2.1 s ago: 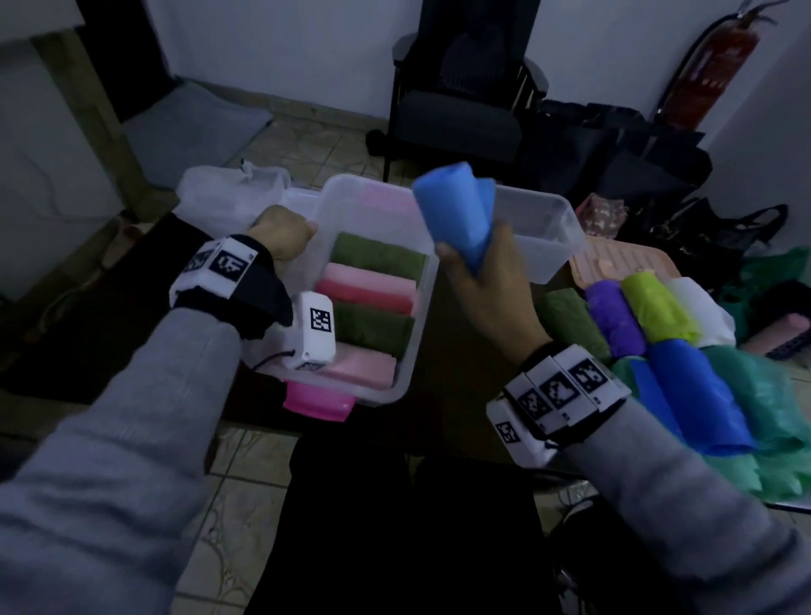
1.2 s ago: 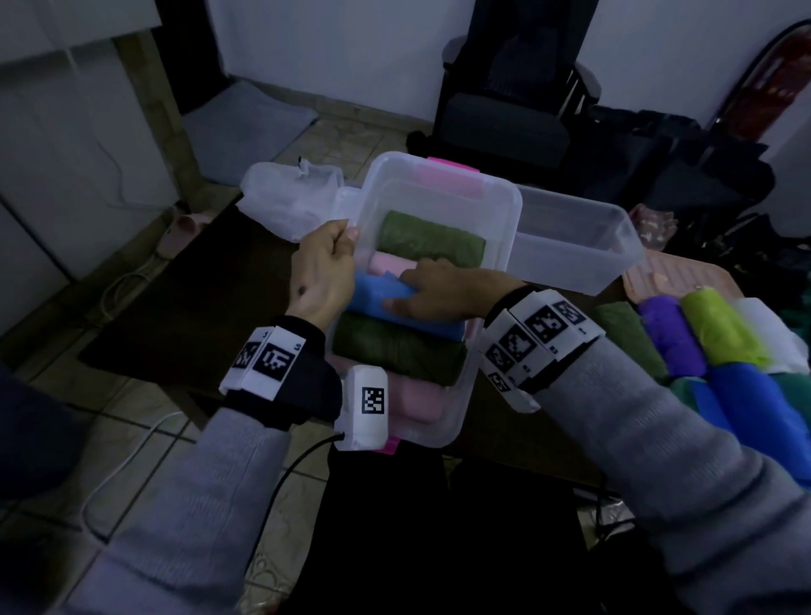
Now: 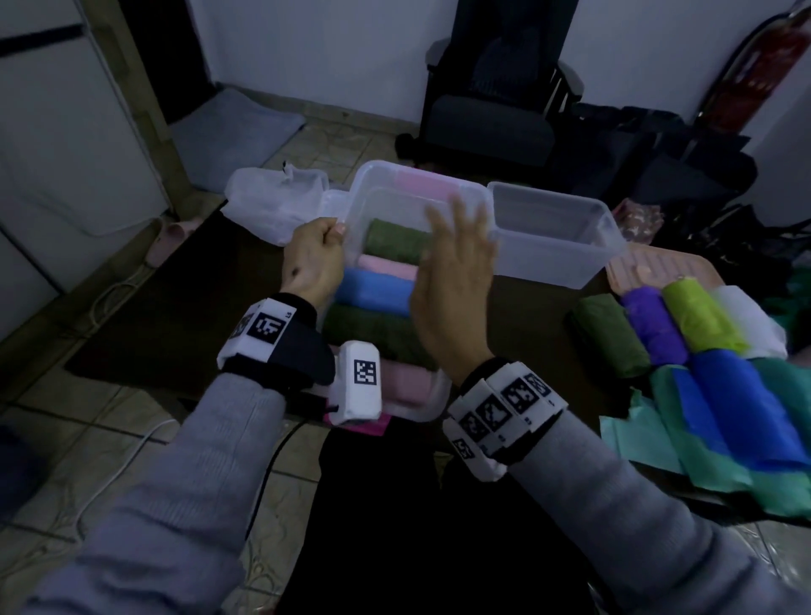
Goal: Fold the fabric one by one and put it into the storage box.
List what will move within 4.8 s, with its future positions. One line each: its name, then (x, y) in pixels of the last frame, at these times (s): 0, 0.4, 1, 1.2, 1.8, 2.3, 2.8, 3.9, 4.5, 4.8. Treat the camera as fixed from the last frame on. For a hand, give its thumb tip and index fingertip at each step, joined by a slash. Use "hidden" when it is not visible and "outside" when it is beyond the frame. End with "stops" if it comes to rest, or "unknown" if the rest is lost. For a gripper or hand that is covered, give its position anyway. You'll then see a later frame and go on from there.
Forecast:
clear storage box with pink latches: (395, 292) (399, 294) (399, 289) (414, 292) stops
olive green fabric: (612, 335) (612, 335) (612, 335) (612, 335) (608, 329) (550, 355) (547, 376) (560, 385) (546, 365) (549, 367)
left hand: (336, 219)/(346, 236) (353, 228)/(346, 236) (373, 222)/(362, 230) (473, 206)/(456, 200) (549, 416)/(522, 367) (544, 417)/(513, 369) (505, 367)/(505, 354) (565, 365)/(544, 367) (532, 346)/(491, 338) (535, 349)/(509, 330)
right hand: (440, 260)/(441, 206) (455, 271)/(436, 285) (478, 276)/(464, 278) (549, 313)/(549, 290) (576, 344)/(596, 322) (572, 340)/(556, 316) (561, 395)/(549, 352) (552, 445)/(546, 388) (541, 426)/(531, 376) (537, 434)/(528, 390)

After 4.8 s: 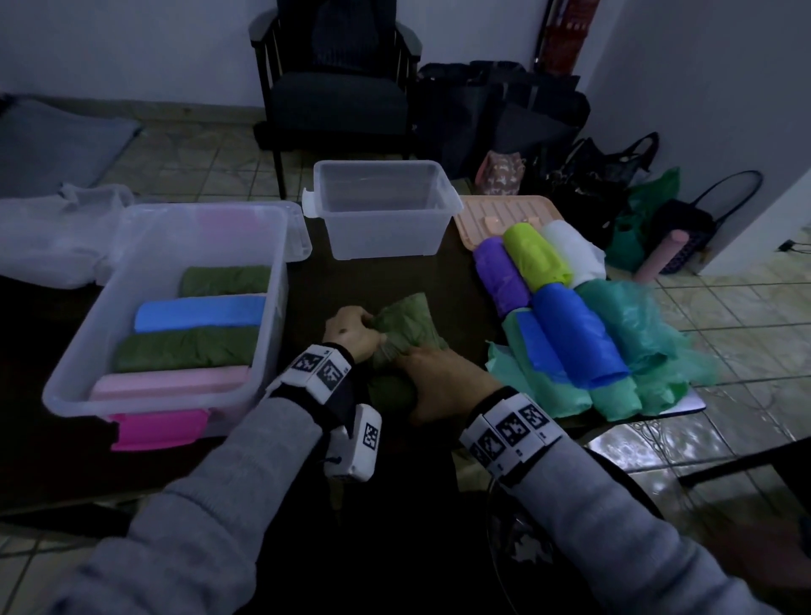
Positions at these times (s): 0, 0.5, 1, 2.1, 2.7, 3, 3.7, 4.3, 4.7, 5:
olive green fabric: (403, 345) (399, 341) (402, 352) (399, 333) (394, 342) (386, 360) (393, 353) (393, 363) (387, 362) (379, 361)
left hand: (385, 331)/(362, 316) (380, 318)/(356, 299) (396, 335)/(395, 323) (378, 343)/(384, 359) (381, 378)/(387, 335) (375, 390)/(381, 360) (376, 367)/(384, 335) (371, 372)/(389, 349) (322, 196)/(332, 204) unknown
right hand: (398, 419)/(388, 374) (394, 416)/(386, 374) (398, 413)/(387, 364) (400, 380)/(407, 355) (390, 382)/(400, 342) (389, 391)/(388, 336) (393, 392)/(392, 317) (385, 388)/(393, 348) (381, 385)/(392, 342) (377, 386)/(388, 343)

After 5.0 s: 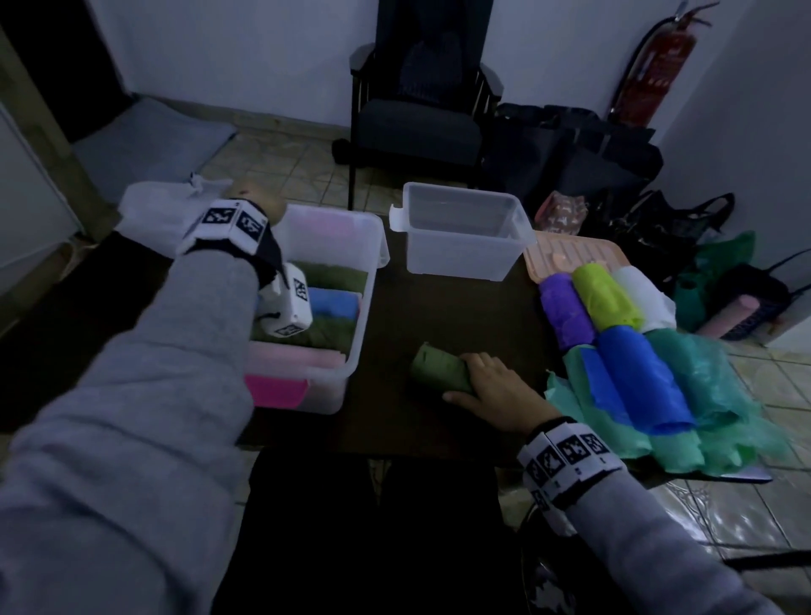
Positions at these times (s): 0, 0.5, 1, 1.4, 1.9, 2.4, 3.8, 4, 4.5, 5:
clear storage box with pink latches: (302, 304) (298, 300) (282, 309) (267, 310) (268, 309) (273, 309) (308, 305) (306, 302) (298, 303) (298, 303)
olive green fabric: (446, 370) (431, 292) (276, 210) (280, 263) (291, 273) (285, 269) (323, 278) stops
royal blue fabric: (640, 378) (640, 378) (640, 378) (640, 378) (640, 378) (640, 378) (640, 378) (640, 378) (640, 378) (617, 364)
right hand: (442, 393)/(453, 355) (419, 312)/(435, 284) (277, 241)/(302, 195) (275, 287)/(305, 249) (279, 270)/(291, 248) (264, 272)/(273, 236) (363, 273)/(354, 286) (365, 270)/(357, 283) (585, 337)/(598, 322) (603, 354)/(654, 349)

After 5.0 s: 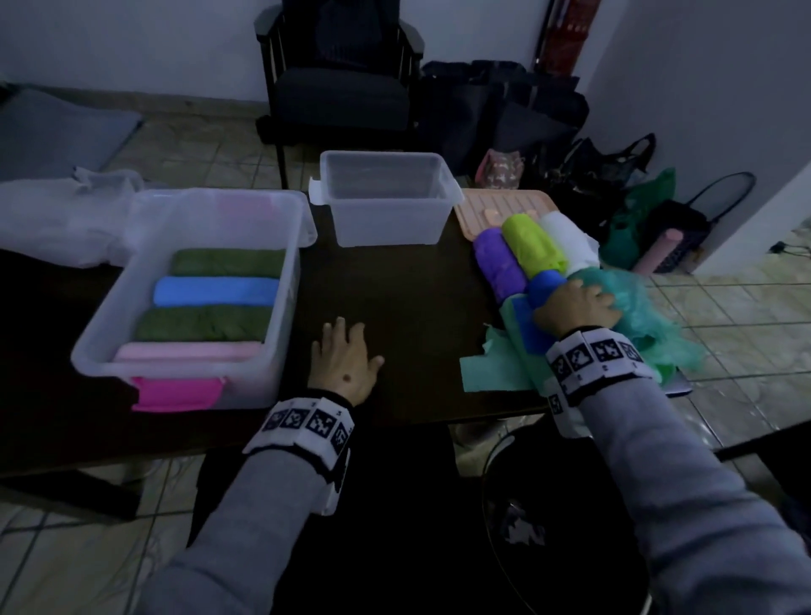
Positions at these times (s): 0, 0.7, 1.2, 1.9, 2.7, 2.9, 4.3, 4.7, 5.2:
royal blue fabric: (547, 308) (509, 287) (398, 326) (408, 342) (393, 322) (393, 319) (393, 332) stops
left hand: (379, 355)/(359, 324) (371, 358)/(351, 328) (367, 359)/(349, 329) (381, 336)/(363, 334) (393, 309)/(347, 303) (385, 309)/(366, 302) (388, 331)/(396, 303) (384, 314)/(385, 312) (387, 341)/(389, 351)
right hand: (533, 301)/(579, 288) (487, 264)/(526, 260) (404, 299)/(447, 306) (438, 359)/(402, 324) (412, 379)/(395, 337) (409, 386)/(392, 348) (401, 405)/(376, 360) (398, 398)/(389, 365) (397, 392)/(392, 346)

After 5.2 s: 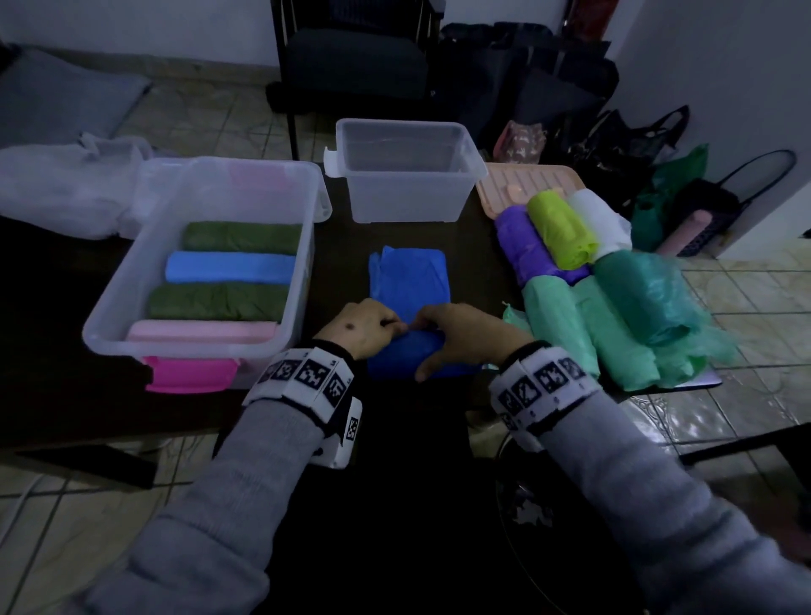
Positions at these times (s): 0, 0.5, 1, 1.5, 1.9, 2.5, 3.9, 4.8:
royal blue fabric: (411, 312) (411, 303) (411, 295) (418, 306) (418, 302) (423, 307) (416, 320) (421, 335)
left hand: (406, 324)/(407, 333) (405, 308)/(405, 310) (406, 353)/(405, 309) (416, 361)/(404, 329) (412, 342)/(415, 308) (410, 342)/(408, 312) (402, 338)/(407, 302) (399, 336)/(413, 312)
right hand: (415, 377)/(409, 329) (424, 346)/(419, 332) (419, 343)/(411, 313) (427, 348)/(431, 349) (428, 334)/(420, 313) (429, 345)/(426, 332) (422, 346)/(417, 309) (409, 362)/(413, 322)

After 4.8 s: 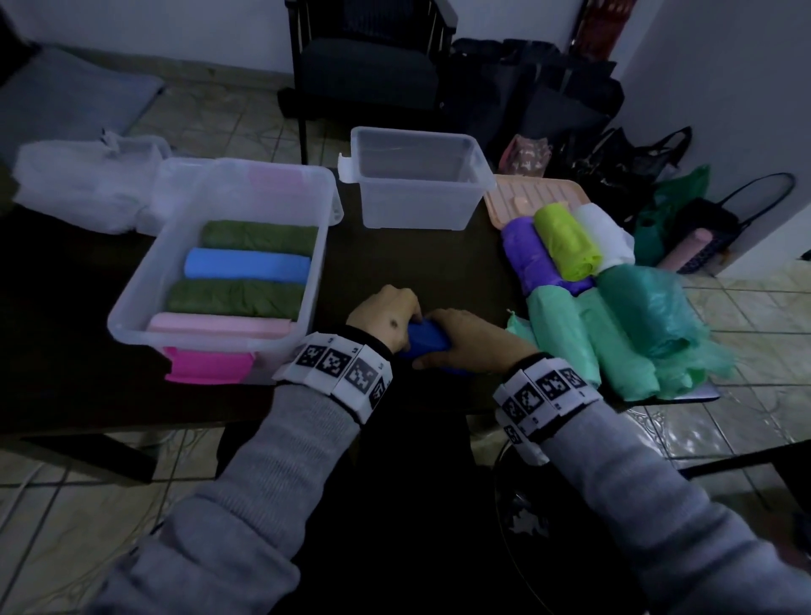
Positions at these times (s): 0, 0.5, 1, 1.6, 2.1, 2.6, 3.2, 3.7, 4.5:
clear storage box with pink latches: (237, 266) (237, 266) (244, 267) (234, 269) (217, 276) (209, 273) (213, 275) (243, 267) (250, 268)
royal blue fabric: (427, 339) (397, 316) (394, 312) (273, 113) (220, 179) (213, 185) (215, 186) (255, 202) (255, 202)
left hand: (407, 339)/(421, 316) (276, 146)/(266, 146) (205, 205)/(180, 224) (162, 178)/(183, 216) (137, 176)/(169, 211) (130, 174)/(157, 214) (144, 176)/(165, 217) (171, 178)/(187, 210) (190, 200)/(180, 212)
right hand: (416, 365)/(420, 326) (398, 339)/(411, 303) (394, 329)/(408, 301) (269, 160)/(306, 108) (219, 204)/(245, 154) (228, 194)/(211, 150) (230, 179)/(218, 136) (320, 211)/(299, 216) (315, 209)/(299, 231)

